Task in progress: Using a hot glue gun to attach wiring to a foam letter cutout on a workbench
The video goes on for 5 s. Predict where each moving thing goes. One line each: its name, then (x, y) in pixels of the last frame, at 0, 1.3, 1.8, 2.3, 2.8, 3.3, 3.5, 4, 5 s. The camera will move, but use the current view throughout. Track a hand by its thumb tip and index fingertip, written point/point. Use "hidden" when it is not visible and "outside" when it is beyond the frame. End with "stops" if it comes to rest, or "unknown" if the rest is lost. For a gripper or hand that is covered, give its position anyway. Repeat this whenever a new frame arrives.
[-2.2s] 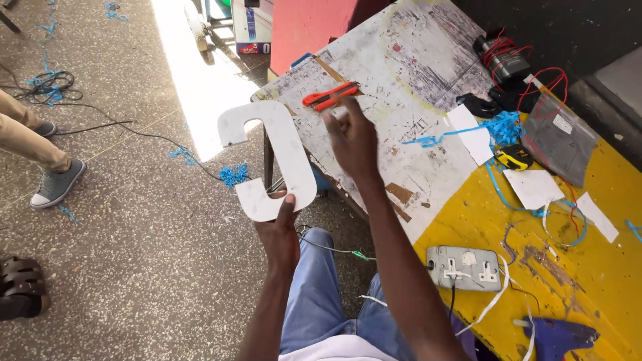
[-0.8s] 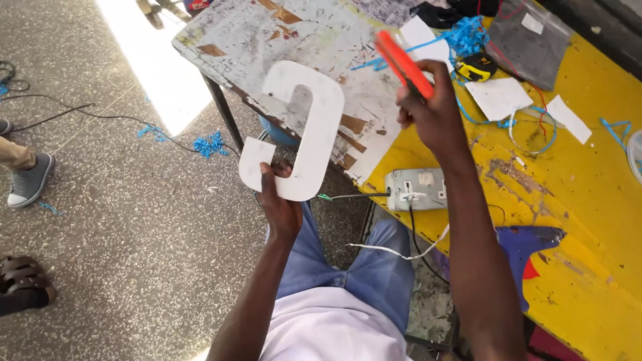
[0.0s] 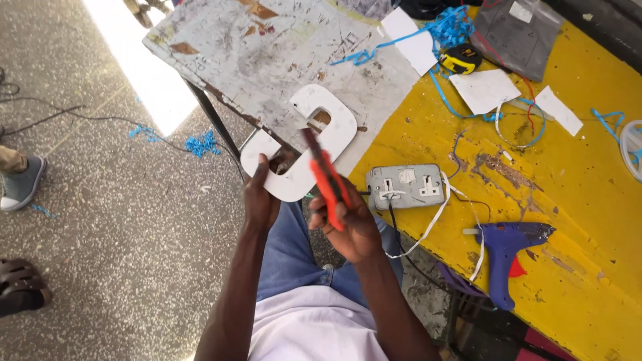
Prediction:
white foam letter C: (323, 152) (286, 135) (295, 135) (293, 132) (293, 129) (288, 125) (288, 121) (293, 129) (313, 130)
orange utility knife: (326, 180) (293, 206) (302, 202) (304, 196) (299, 195) (285, 189) (288, 190) (331, 192) (319, 182)
left hand: (263, 157)/(268, 143) (205, 168)/(221, 125) (212, 166)/(228, 126) (211, 159)/(230, 121) (211, 156)/(228, 119) (206, 143)/(225, 109) (208, 143)/(223, 109) (213, 156)/(230, 114) (264, 177)/(273, 132)
right hand: (339, 208)/(327, 178) (304, 221)/(291, 195) (305, 217)/(287, 191) (307, 206)/(288, 183) (298, 206)/(286, 183) (287, 196)/(279, 173) (289, 194)/(282, 170) (310, 199)/(315, 166) (309, 174)/(316, 165)

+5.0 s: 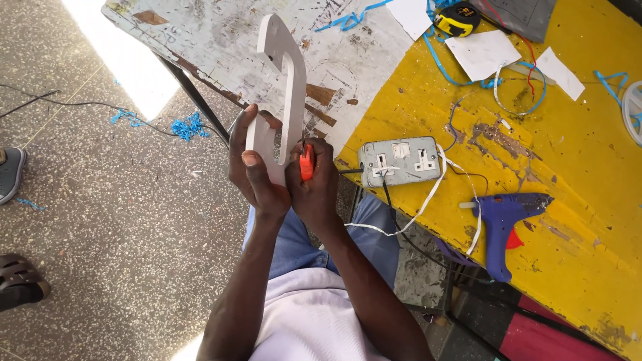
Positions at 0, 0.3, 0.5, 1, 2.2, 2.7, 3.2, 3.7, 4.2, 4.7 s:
white foam letter C: (295, 104) (308, 114) (322, 108) (326, 101) (369, 121) (352, 209) (346, 199) (334, 202) (306, 193) (309, 196)
orange utility knife: (307, 162) (343, 161) (336, 190) (333, 194) (362, 231) (353, 288) (352, 268) (340, 266) (300, 284) (343, 241)
left hand: (243, 160)/(251, 109) (195, 162)/(225, 104) (199, 145)/(233, 97) (229, 146)/(245, 97) (276, 183)/(284, 126) (254, 284)/(263, 214) (246, 230)/(269, 180) (207, 213)/(249, 165) (175, 228)/(216, 170) (178, 215)/(223, 164)
right hand: (296, 153)/(303, 144) (323, 157)/(327, 147) (325, 195)/(337, 151) (333, 204)/(324, 186) (368, 237)/(356, 211) (361, 293)/(347, 271) (352, 277)/(338, 265) (337, 268)/(327, 250) (278, 292)/(273, 251) (330, 239)/(351, 189)

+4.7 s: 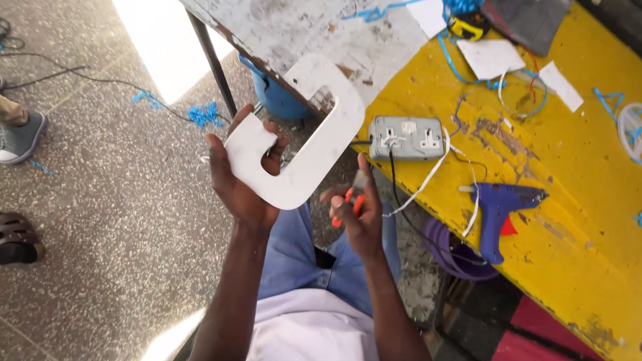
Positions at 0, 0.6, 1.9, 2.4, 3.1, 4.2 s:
white foam letter C: (323, 147) (328, 148) (321, 142) (320, 140) (319, 140) (308, 140)
orange utility knife: (348, 204) (334, 201) (325, 189) (328, 185) (326, 174) (320, 178)
left hand: (206, 141)/(250, 108) (286, 168)/(299, 142) (292, 174)/(278, 140) (298, 175)/(289, 142) (293, 179)/(289, 152) (287, 179)/(275, 152)
right hand: (336, 199)/(360, 157) (320, 189)/(334, 162) (325, 195)/(320, 172) (332, 192)/(324, 171) (329, 177)/(323, 159) (324, 182)/(314, 163)

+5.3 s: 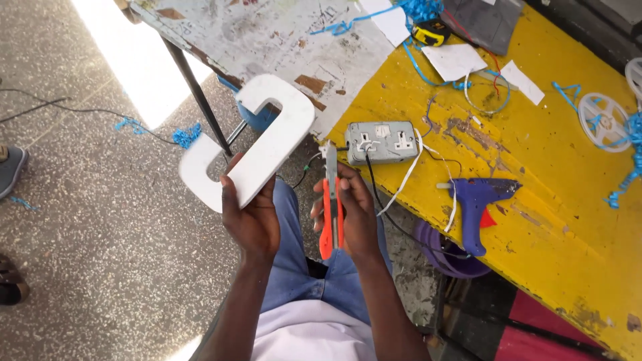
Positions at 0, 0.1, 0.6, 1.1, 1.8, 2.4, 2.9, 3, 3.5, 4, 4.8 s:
white foam letter C: (271, 150) (269, 151) (319, 153) (353, 177) (370, 172) (330, 154) (345, 173) (347, 172) (353, 176) (353, 182) (377, 195)
orange utility knife: (332, 206) (333, 209) (340, 231) (361, 249) (356, 240) (361, 222) (383, 231) (376, 236) (375, 224) (393, 230) (401, 241)
left hand: (221, 179)/(235, 159) (220, 177)/(238, 155) (273, 170)/(300, 149) (313, 181)/(334, 164) (328, 194)/(343, 171) (302, 178)/(303, 152) (304, 194)/(317, 167) (307, 192)/(320, 167) (310, 194)/(321, 166) (322, 199)/(323, 168) (360, 214)/(359, 184)
right hand: (343, 181)/(330, 166) (350, 185)/(339, 165) (348, 206)/(336, 210) (358, 205)/(356, 224) (350, 204)/(354, 212) (339, 210)/(352, 178) (390, 193)/(395, 175) (380, 194)/(373, 180) (372, 190)/(364, 191) (386, 193)/(381, 193) (406, 218)/(410, 199)

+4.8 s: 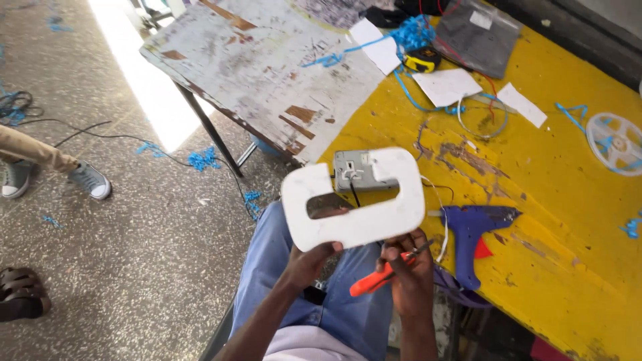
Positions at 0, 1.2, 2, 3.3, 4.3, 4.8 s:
white foam letter C: (361, 225) (340, 224) (358, 220) (381, 219) (382, 226) (456, 271)
orange utility knife: (386, 273) (363, 273) (374, 267) (393, 265) (386, 283) (441, 332)
left hand: (340, 244)/(342, 213) (301, 199)/(290, 188) (321, 198)/(323, 194) (334, 208)/(329, 208) (351, 196)/(354, 193) (441, 226)/(440, 225)
right hand: (390, 249)/(398, 229) (364, 240)/(379, 223) (381, 233)/(397, 218) (416, 230)/(428, 222) (392, 258)/(408, 256) (455, 309)/(468, 318)

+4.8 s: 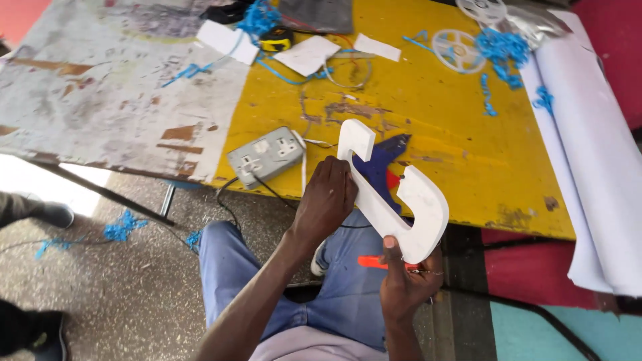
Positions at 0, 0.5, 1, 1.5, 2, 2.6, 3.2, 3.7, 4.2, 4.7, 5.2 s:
white foam letter C: (377, 208) (406, 196) (428, 184) (410, 153) (428, 60) outside (415, 8) (335, 3) (278, 46) (256, 132) outside
orange utility knife: (386, 264) (425, 248) (448, 229) (448, 182) (462, 101) (532, 25) (453, 60) (423, 71) (371, 91) (315, 143) (447, 20)
left hand: (350, 177)/(349, 176) (378, 174)/(374, 177) (398, 161)/(398, 160) (298, 224)/(297, 228) (393, 37)/(401, 34) outside (383, 16)/(357, 14) (286, 14)/(267, 18) (242, 87)/(216, 70) (173, 135)/(208, 139) (335, 2)/(367, 12)
right hand: (388, 239)/(402, 241) (431, 224)/(440, 216) (447, 211)/(457, 207) (446, 154)/(452, 155) (468, 56)/(472, 59) outside (451, 45)/(440, 23) (423, 36)/(397, 45) (378, 63)/(354, 69) (305, 123)/(288, 111) (433, 1)/outside

